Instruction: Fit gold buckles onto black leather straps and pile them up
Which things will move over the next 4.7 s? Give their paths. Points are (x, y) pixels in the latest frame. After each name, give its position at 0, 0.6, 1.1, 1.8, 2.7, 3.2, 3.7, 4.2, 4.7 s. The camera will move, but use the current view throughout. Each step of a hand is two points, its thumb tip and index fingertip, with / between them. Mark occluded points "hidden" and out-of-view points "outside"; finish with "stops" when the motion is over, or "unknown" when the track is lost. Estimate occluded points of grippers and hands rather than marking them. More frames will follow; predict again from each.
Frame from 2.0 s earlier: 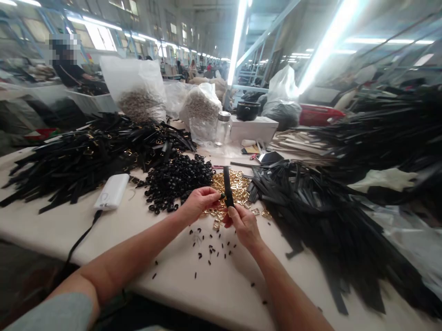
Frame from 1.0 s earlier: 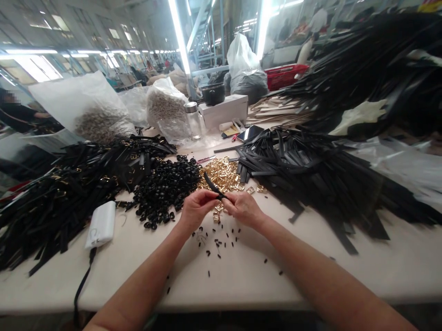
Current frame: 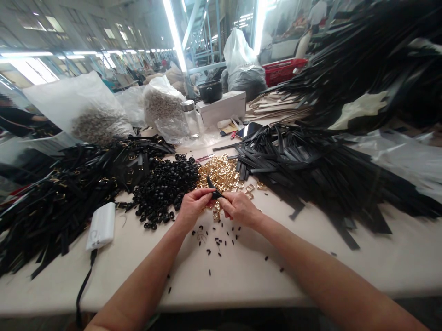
black leather strap: (215, 191) (218, 193) (217, 195) (215, 192) (211, 190) stops

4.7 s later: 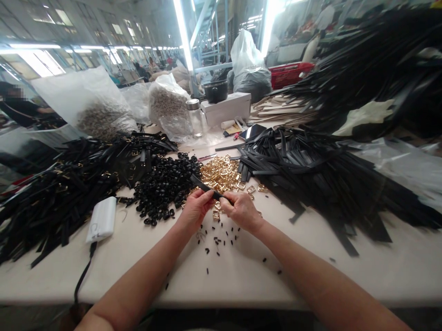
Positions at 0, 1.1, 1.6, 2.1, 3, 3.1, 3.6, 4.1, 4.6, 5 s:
black leather strap: hidden hidden hidden hidden hidden hidden hidden (220, 196) (227, 176) (231, 194)
left hand: (213, 191)/(211, 192) (217, 193)/(217, 194) (151, 154)/(150, 157) (146, 155)/(145, 155) (218, 204)/(224, 199) (218, 204)/(224, 199) (215, 199)/(212, 198) (206, 191)/(205, 183) (208, 194)/(206, 192) (211, 196)/(208, 188)

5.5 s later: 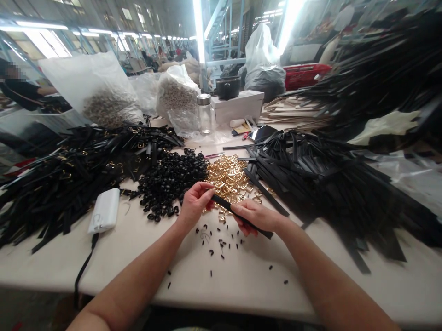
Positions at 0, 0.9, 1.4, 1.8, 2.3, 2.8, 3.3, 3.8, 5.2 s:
black leather strap: (238, 214) (235, 204) (242, 195) (237, 200) (231, 198) (231, 204) (231, 201) (232, 203) (239, 196)
left hand: (212, 190)/(211, 188) (221, 198)/(223, 191) (215, 199)/(217, 208) (212, 191)/(212, 189) (217, 196)/(215, 198) (218, 197)/(214, 201) (222, 198)/(218, 199) (221, 198)/(217, 195) (221, 192)/(222, 191)
right hand: (229, 205)/(243, 225) (228, 202)/(229, 206) (235, 196)/(236, 198) (231, 201)/(232, 201) (232, 200)/(236, 205) (233, 200)/(232, 205) (229, 203)/(228, 198) (225, 205)/(225, 200) (232, 196)/(234, 199)

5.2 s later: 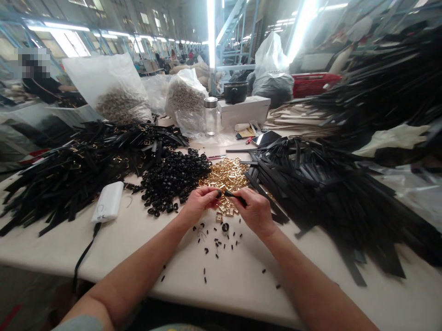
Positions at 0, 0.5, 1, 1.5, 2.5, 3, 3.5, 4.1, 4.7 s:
left hand: (220, 193)/(221, 192) (220, 194)/(218, 194) (222, 197)/(220, 195) (224, 198)/(221, 195) (225, 202)/(224, 197) (222, 199)/(222, 195) stops

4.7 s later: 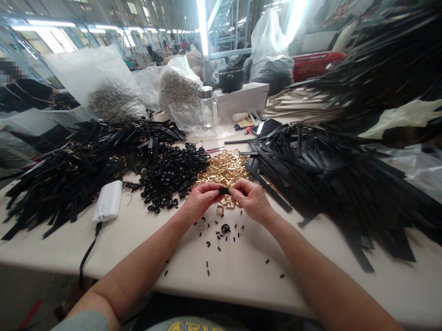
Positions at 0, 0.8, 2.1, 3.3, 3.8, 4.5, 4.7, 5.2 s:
black leather strap: (233, 192) (234, 193) (234, 197) (230, 195) (228, 195) (228, 195) (229, 196) (227, 200)
right hand: (229, 190)/(233, 195) (230, 192)/(231, 196) (226, 193)/(232, 199) (227, 193)/(234, 201) (224, 195)/(229, 200) (227, 194)/(234, 202) (227, 194)/(234, 202) (223, 198)/(231, 203)

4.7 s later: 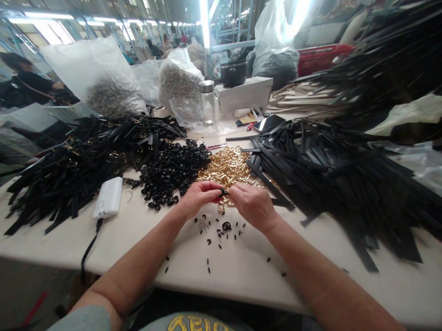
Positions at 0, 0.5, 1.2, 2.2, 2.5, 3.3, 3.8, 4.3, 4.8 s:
left hand: (222, 192)/(223, 189) (220, 192)/(221, 192) (214, 180)/(209, 182) (217, 184)/(219, 182) (218, 188)/(219, 186) (226, 198)/(224, 183) (225, 195)/(222, 191) (228, 199)/(226, 195) (227, 195)/(222, 197)
right hand: (229, 192)/(235, 199) (224, 196)/(232, 201) (225, 193)/(230, 196) (226, 194)/(231, 199) (225, 194)/(231, 201) (236, 186)/(229, 179) (236, 186)/(228, 178) (234, 186)/(226, 179) (226, 191)/(225, 192)

